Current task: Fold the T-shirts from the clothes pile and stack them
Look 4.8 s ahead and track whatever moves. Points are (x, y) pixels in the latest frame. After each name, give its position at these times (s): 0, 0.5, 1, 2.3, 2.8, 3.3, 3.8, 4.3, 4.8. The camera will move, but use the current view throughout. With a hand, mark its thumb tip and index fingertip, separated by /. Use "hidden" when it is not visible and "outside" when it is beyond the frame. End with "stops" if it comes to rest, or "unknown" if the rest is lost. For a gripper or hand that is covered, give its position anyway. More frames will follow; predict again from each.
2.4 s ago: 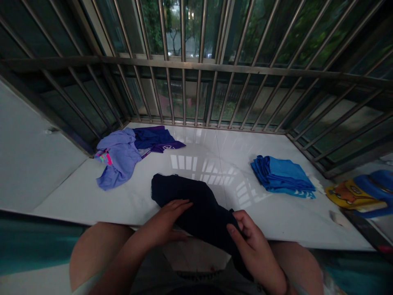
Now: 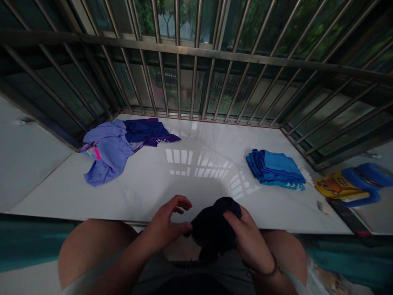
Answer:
dark navy T-shirt: (214, 227) (226, 233) (244, 259) (201, 190) (197, 189) (197, 193) (197, 194) (198, 194) (200, 190)
left hand: (192, 223)/(190, 205) (203, 239)/(198, 223) (208, 246)/(217, 235) (173, 134)/(171, 124) (186, 190)/(186, 175) (163, 172)/(155, 169) (175, 167)/(175, 164) (178, 159)/(174, 160) (185, 146)/(183, 146)
right hand: (220, 209)/(215, 209) (252, 219)/(233, 199) (272, 255)/(256, 221) (235, 141)/(235, 133) (215, 197)/(213, 184) (233, 175)/(238, 172) (222, 171)/(223, 167) (222, 164)/(222, 164) (217, 150)/(218, 151)

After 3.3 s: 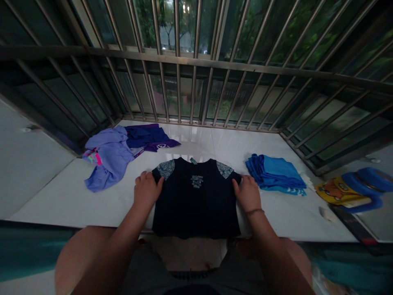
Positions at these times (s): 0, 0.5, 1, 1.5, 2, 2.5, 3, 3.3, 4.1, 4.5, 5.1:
left hand: (162, 178)/(154, 175) (174, 173)/(175, 169) (177, 164)/(173, 166) (184, 152)/(182, 151) (170, 195)/(175, 196) (181, 170)/(177, 164) (179, 170)/(178, 166) (183, 174)/(183, 167) (170, 195)/(177, 191) (171, 205)/(175, 199) (171, 207)/(176, 205)
right hand: (232, 181)/(237, 177) (221, 176)/(222, 172) (221, 170)/(221, 169) (215, 155)/(217, 156) (234, 197)/(228, 196) (222, 178)/(226, 174) (226, 173)/(226, 170) (216, 176)/(215, 167) (231, 199)/(221, 192) (227, 213)/(220, 205) (233, 213)/(224, 206)

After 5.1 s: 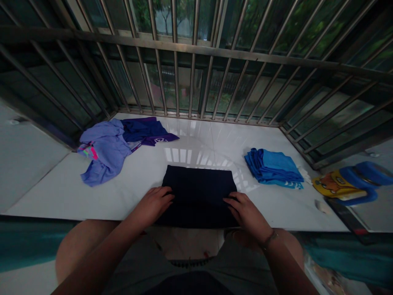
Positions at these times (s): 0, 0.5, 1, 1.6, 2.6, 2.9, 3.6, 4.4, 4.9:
dark navy T-shirt: (198, 197) (199, 197) (201, 195) (197, 174) (201, 190) (198, 190) (199, 189) (199, 179) (198, 176)
left hand: (170, 200)/(175, 198) (172, 199)/(176, 191) (176, 180)/(176, 175) (173, 156)/(171, 156) (178, 185)/(179, 176) (172, 202)/(175, 186) (170, 173)/(167, 180) (179, 181)/(181, 178) (182, 137)/(179, 139)
right hand: (232, 205)/(223, 199) (232, 201)/(224, 195) (224, 174)/(221, 169) (227, 158)/(225, 157) (228, 185)/(231, 178) (223, 204)/(222, 192) (230, 178)/(232, 185) (221, 177)/(216, 174) (219, 141)/(220, 140)

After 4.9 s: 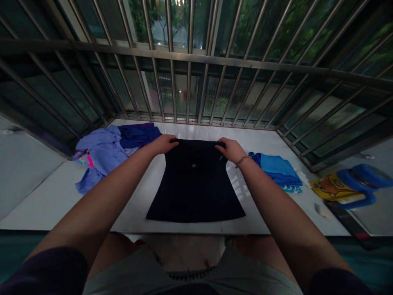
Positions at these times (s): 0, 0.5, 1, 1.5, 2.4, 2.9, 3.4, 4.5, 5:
dark navy T-shirt: (195, 183) (196, 189) (195, 192) (195, 196) (197, 189) (197, 202) (200, 204) (201, 197) (213, 196)
left hand: (179, 144)/(176, 145) (171, 178)/(176, 175) (168, 201)/(174, 194) (172, 209)/(176, 201) (183, 183)/(182, 181) (161, 234)/(177, 214) (163, 215)/(168, 214) (169, 205)/(173, 201) (185, 225)/(190, 215)
right hand: (216, 147)/(217, 145) (220, 180)/(216, 178) (223, 199)/(215, 197) (222, 187)/(219, 185) (216, 179)/(212, 174) (230, 233)/(222, 204) (246, 215)/(238, 213) (234, 210)/(240, 209) (243, 193)/(249, 193)

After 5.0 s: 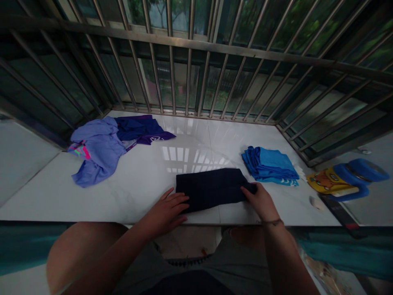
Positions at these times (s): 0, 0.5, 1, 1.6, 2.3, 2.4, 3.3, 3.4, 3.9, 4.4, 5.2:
dark navy T-shirt: (212, 188) (198, 187) (196, 189) (197, 190) (194, 197) (204, 191) (275, 160) (274, 158) (279, 161) stops
lavender printed T-shirt: (97, 150) (97, 150) (97, 150) (97, 150) (97, 150) (97, 150) (97, 150) (97, 150) (96, 147) (167, 197) (183, 199)
left hand: (184, 216)/(189, 207) (179, 201)/(185, 194) (177, 205)/(174, 202) (174, 220)/(183, 215) (183, 217)/(181, 220) (185, 218)/(183, 217) (187, 217)/(180, 219) (184, 216)/(181, 217) (109, 168)/(104, 169) (203, 255)/(208, 248) (153, 199)/(142, 183)
right hand: (241, 186)/(247, 186) (192, 196)/(185, 183) (194, 212)/(187, 211) (187, 230)/(188, 220) (204, 200)/(208, 195) (212, 193)/(214, 186) (282, 158)/(288, 157) (272, 165)/(279, 159) (229, 198)/(230, 191) (202, 208)/(204, 198) (228, 197)/(228, 201)

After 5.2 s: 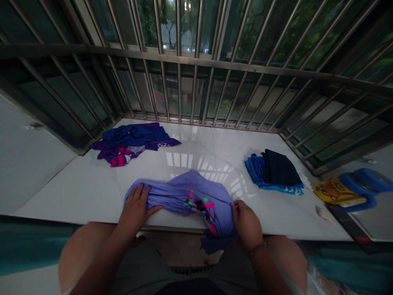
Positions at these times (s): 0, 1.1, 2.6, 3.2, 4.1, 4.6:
lavender printed T-shirt: (187, 203) (175, 209) (189, 174) (168, 198) (183, 215) hidden
left hand: (159, 203)/(149, 187) (203, 228)/(210, 195) unknown
right hand: (232, 203)/(232, 207) (214, 219)/(207, 214) (267, 117)/(264, 115) (212, 212)/(216, 209) (229, 247)/(223, 226) unknown

